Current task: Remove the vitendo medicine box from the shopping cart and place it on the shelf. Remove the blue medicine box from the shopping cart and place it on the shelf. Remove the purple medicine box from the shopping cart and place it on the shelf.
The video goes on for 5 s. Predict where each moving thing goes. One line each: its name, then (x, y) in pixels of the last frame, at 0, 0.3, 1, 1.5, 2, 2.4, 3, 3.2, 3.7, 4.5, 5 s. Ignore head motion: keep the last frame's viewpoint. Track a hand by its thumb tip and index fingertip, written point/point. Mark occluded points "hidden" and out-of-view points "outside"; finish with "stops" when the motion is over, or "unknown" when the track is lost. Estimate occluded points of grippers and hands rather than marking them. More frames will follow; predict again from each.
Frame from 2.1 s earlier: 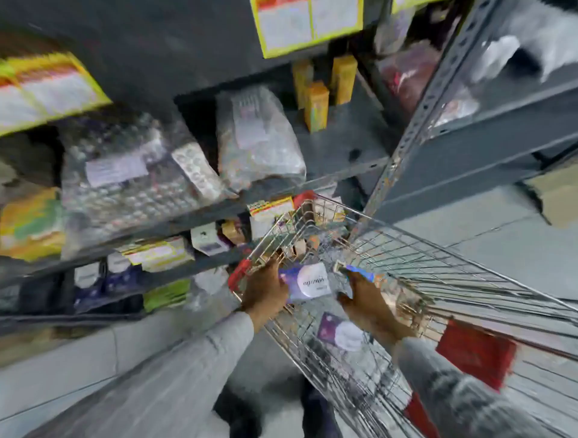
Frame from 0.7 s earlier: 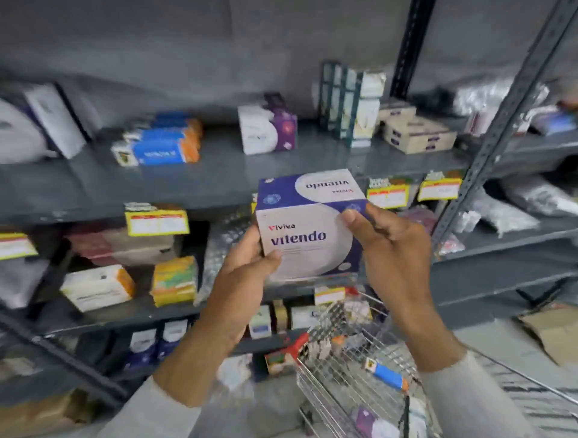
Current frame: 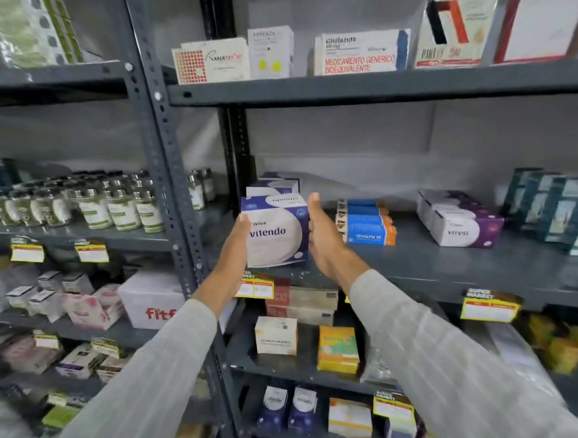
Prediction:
indigo and white Vitendo box: (275, 231) (272, 227) (261, 229) stops
blue and orange Vivalyn box: outside outside outside outside outside outside outside outside (378, 247) (365, 250) (365, 250)
left hand: (245, 213)/(266, 217) (232, 202)/(267, 209) (449, 351)/(457, 353) outside outside outside (576, 429)/(553, 383) (482, 322)/(475, 291) (348, 264)/(330, 256) (463, 364)/(461, 345) outside
right hand: (310, 195)/(289, 213) (306, 192)/(285, 207) (542, 364)/(525, 359) outside outside outside outside outside (403, 252)/(398, 239) (525, 367)/(513, 355) outside

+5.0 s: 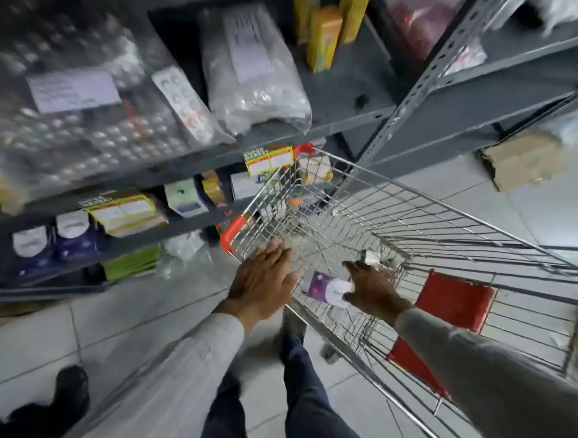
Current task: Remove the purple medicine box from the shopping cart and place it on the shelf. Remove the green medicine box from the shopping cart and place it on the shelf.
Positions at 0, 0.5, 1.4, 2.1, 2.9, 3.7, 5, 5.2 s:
teal green and white box: (369, 259) (369, 259) (369, 259) (369, 259) (369, 259) (366, 271) hidden hidden
right hand: (346, 297)/(345, 261) (340, 308)/(340, 276) unknown

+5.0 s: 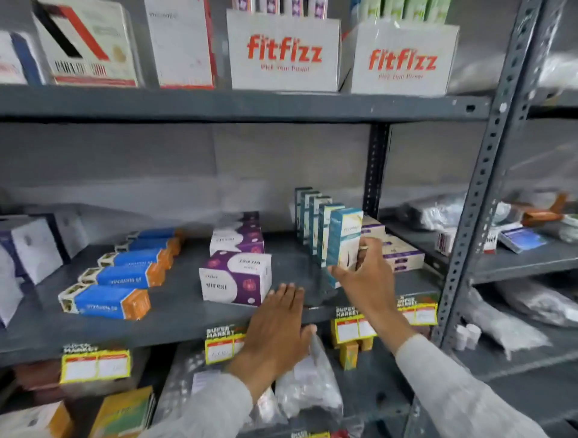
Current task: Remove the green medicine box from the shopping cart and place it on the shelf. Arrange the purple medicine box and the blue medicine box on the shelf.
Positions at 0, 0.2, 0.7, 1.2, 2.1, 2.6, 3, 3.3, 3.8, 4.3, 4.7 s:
purple and white Virest box: (235, 278) (235, 278) (235, 278) (235, 278) (235, 276) (241, 273) (242, 275) (242, 273) stops
left hand: (316, 320)/(301, 280) (318, 321)/(303, 281) (318, 326)/(304, 281) (317, 326)/(303, 282) (192, 316)/(189, 304) (191, 315)/(190, 301) (192, 314)/(190, 301) (191, 312)/(192, 296) (9, 339)/(16, 327) (17, 343)/(27, 327) (17, 344)/(26, 325)
right hand: (330, 268)/(354, 248) (323, 274)/(348, 255) (326, 274)/(350, 268) (328, 277)/(352, 271) (237, 294)/(261, 253) (247, 284)/(264, 243) (251, 284)/(261, 243) (249, 286)/(268, 242) (130, 306)/(141, 284) (132, 299)/(133, 285) (137, 302)/(137, 285)

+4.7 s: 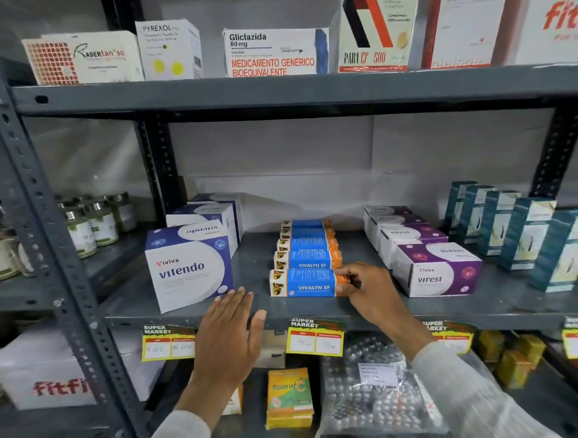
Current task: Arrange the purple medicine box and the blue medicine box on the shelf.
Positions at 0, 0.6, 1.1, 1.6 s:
indigo and white Vitendo box: (190, 266) (190, 266) (175, 261) (174, 255)
blue and orange Vivalyn box: (309, 283) (290, 282) stops
left hand: (261, 312)/(249, 297) (174, 298)/(173, 278) (111, 249)/(165, 249) (116, 243)/(159, 242)
right hand: (337, 287)/(334, 271) (300, 266)/(298, 246) (208, 248)/(191, 255) (203, 248)/(189, 254)

